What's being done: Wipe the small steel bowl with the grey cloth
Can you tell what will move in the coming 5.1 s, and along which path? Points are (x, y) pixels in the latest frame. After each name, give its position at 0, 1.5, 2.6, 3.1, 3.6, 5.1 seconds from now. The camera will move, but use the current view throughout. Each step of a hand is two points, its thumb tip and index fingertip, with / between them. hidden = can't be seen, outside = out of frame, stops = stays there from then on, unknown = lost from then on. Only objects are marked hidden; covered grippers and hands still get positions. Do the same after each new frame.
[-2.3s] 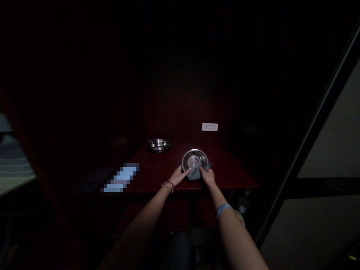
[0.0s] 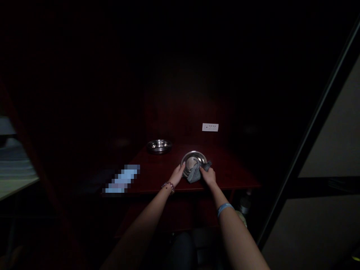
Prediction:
left hand: (186, 163)/(189, 164) (192, 169)/(190, 163) stops

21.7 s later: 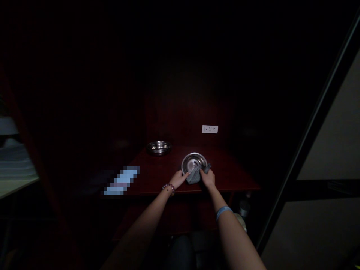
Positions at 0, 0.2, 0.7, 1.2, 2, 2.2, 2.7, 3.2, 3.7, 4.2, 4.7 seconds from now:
right hand: (201, 170)/(202, 170) (201, 170)/(202, 170) (201, 170)/(202, 170) (201, 171)/(202, 170) (201, 170)/(202, 171) (200, 171)/(201, 170) (198, 173)/(201, 173) (197, 173)/(201, 172) (198, 174)/(200, 173) (200, 173)/(201, 173) (197, 164)/(197, 164)

